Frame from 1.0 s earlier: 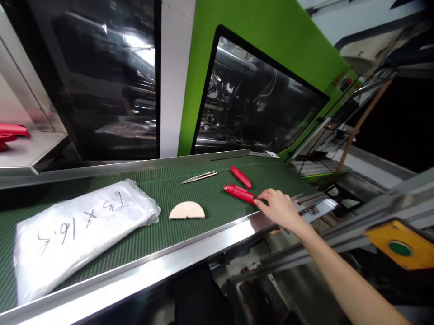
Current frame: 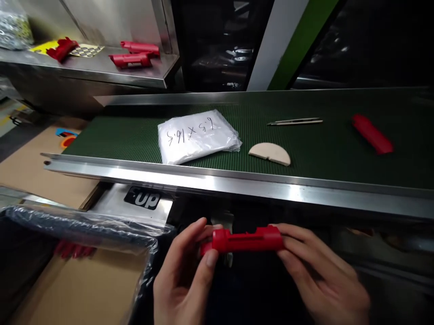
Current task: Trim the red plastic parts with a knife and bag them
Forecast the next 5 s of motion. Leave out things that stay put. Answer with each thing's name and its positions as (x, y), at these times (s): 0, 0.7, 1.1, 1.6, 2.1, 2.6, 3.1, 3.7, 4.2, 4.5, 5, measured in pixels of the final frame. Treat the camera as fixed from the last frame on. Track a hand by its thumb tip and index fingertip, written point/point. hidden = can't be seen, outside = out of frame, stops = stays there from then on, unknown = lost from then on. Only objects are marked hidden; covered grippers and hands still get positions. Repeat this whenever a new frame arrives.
red plastic shell part: (243, 240) (251, 251) (255, 259) (241, 257) (221, 280) (219, 295) (226, 309) (229, 317) (231, 319) (231, 318) (226, 307)
craft knife with pale handle: (296, 121) (296, 121) (296, 121) (296, 121) (296, 121) (307, 123) (281, 261) (293, 269) (296, 272) (297, 275) (296, 297)
left hand: (214, 245)/(202, 223) (209, 283)/(212, 257) (203, 280)/(212, 263) (200, 269)/(209, 268) (243, 303)/(243, 273) (214, 292)/(220, 267) (221, 287)/(242, 288) (224, 291)/(245, 291) (224, 295)/(247, 297) (224, 293)/(247, 297) (220, 283)/(237, 279)
right hand: (284, 253)/(275, 242) (299, 279)/(292, 265) (302, 282)/(289, 272) (291, 261)/(276, 271) (311, 142)/(298, 132) (297, 122)/(295, 117) (285, 282)/(246, 268) (286, 290)/(249, 277) (284, 292)/(248, 282) (288, 296)/(250, 279) (286, 324)/(244, 305)

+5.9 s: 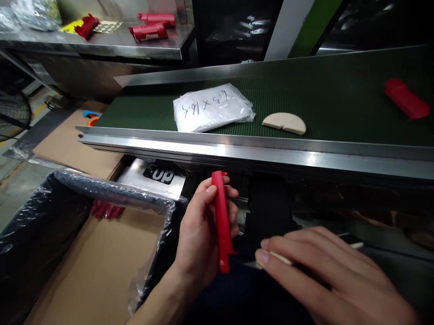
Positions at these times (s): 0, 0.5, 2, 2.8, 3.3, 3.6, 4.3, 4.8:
red plastic shell part: (222, 221) (227, 230) (244, 255) (236, 248) (236, 253) (239, 260) (253, 271) (249, 271)
craft knife with pale handle: (300, 255) (276, 254) (288, 201) (298, 201) (301, 202) (301, 207) (302, 201) (317, 220)
left hand: (217, 185)/(227, 180) (223, 193)/(234, 186) (261, 228)/(260, 214) (264, 221)/(247, 214) (262, 228)/(249, 218) (264, 231)/(259, 222) (280, 263)/(281, 249) (260, 236)/(274, 240)
right hand: (292, 263)/(259, 259) (249, 256)/(240, 237) (265, 199)/(261, 204) (277, 218)/(260, 200) (281, 217)/(265, 202) (285, 222)/(269, 207) (295, 215)/(282, 199) (293, 232)/(275, 221)

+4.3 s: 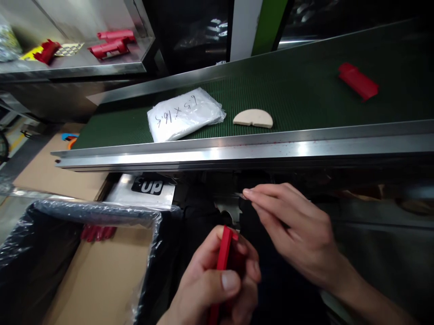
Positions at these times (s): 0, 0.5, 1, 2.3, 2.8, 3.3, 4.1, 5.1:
red plastic shell part: (223, 275) (220, 276) (222, 278) (260, 75) (283, 96) stops
red plastic shell part: (358, 81) (358, 81) (358, 81) (358, 81) (357, 72) (240, 108) (199, 263) (198, 261)
craft knife with pale handle: (261, 199) (272, 215) (275, 216) hidden hidden (307, 172) (241, 213) (240, 219)
left hand: (237, 265)/(243, 250) (224, 239)/(237, 241) (224, 236)/(237, 238) (273, 78)/(273, 67) (355, 81)/(387, 63) (260, 87)/(238, 67) (192, 228)/(208, 227) (190, 224)/(205, 224)
right hand: (261, 212)/(244, 199) (258, 230)/(239, 222) (263, 231)/(242, 223) unknown

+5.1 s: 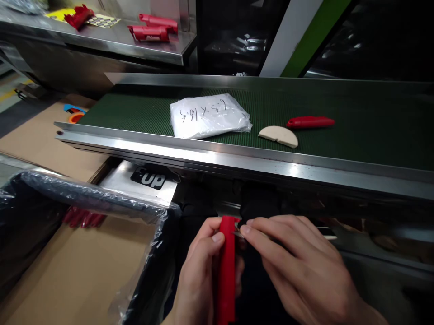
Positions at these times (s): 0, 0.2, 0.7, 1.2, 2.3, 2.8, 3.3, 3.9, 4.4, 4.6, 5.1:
red plastic shell part: (227, 271) (224, 269) (220, 252) (219, 255) (244, 269) (246, 273) (250, 277) (238, 291) (237, 292) (249, 302) (233, 294)
craft knife with pale handle: (285, 235) (281, 246) (281, 270) (291, 250) (306, 220) (300, 233) (304, 234) (304, 228) (309, 225) (322, 218) (302, 230)
left hand: (221, 230)/(237, 232) (220, 225)/(233, 229) (217, 210)/(227, 213) (230, 221)/(228, 217) (257, 252)/(246, 244) (252, 251)/(256, 251) (259, 266)/(264, 260) (226, 248)/(263, 269) (222, 247)/(256, 268) (236, 260)/(265, 287) (224, 250)/(259, 276)
right hand: (271, 249)/(244, 235) (268, 262)/(239, 247) (259, 285)/(236, 279) (290, 255)/(270, 247) (283, 233)/(265, 219) (287, 249)/(268, 232) (288, 243)/(271, 227) (291, 254)/(269, 242) (296, 249)/(269, 242) (300, 238)/(282, 227) (291, 255)/(264, 246)

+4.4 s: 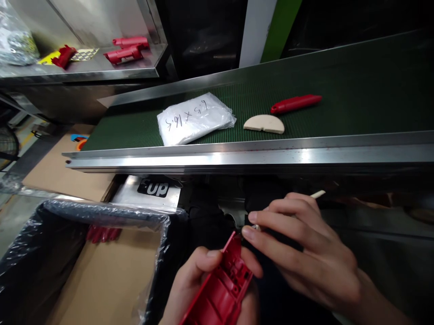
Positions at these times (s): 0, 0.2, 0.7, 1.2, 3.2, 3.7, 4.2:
red plastic shell part: (220, 289) (229, 297) (213, 291) (203, 279) hidden hidden hidden
craft knife with pale handle: (281, 215) (290, 207) (275, 221) (282, 227) (329, 116) (327, 125) (327, 125)
left hand: (211, 247)/(242, 263) (221, 258)/(249, 282) (211, 249)/(242, 271) (208, 227)/(235, 224) unknown
right hand: (278, 240)/(246, 237) (281, 229)/(256, 221) (273, 247)/(240, 242) (284, 243)/(259, 233) (322, 111)/(309, 115) (211, 122)/(214, 121) (192, 116)/(201, 125)

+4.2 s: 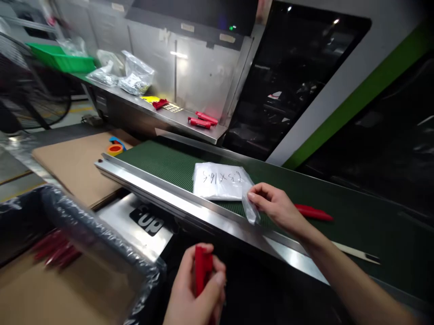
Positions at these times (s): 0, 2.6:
small clear plastic bag: (250, 200) (220, 296)
right hand: (247, 193)/(247, 200) outside

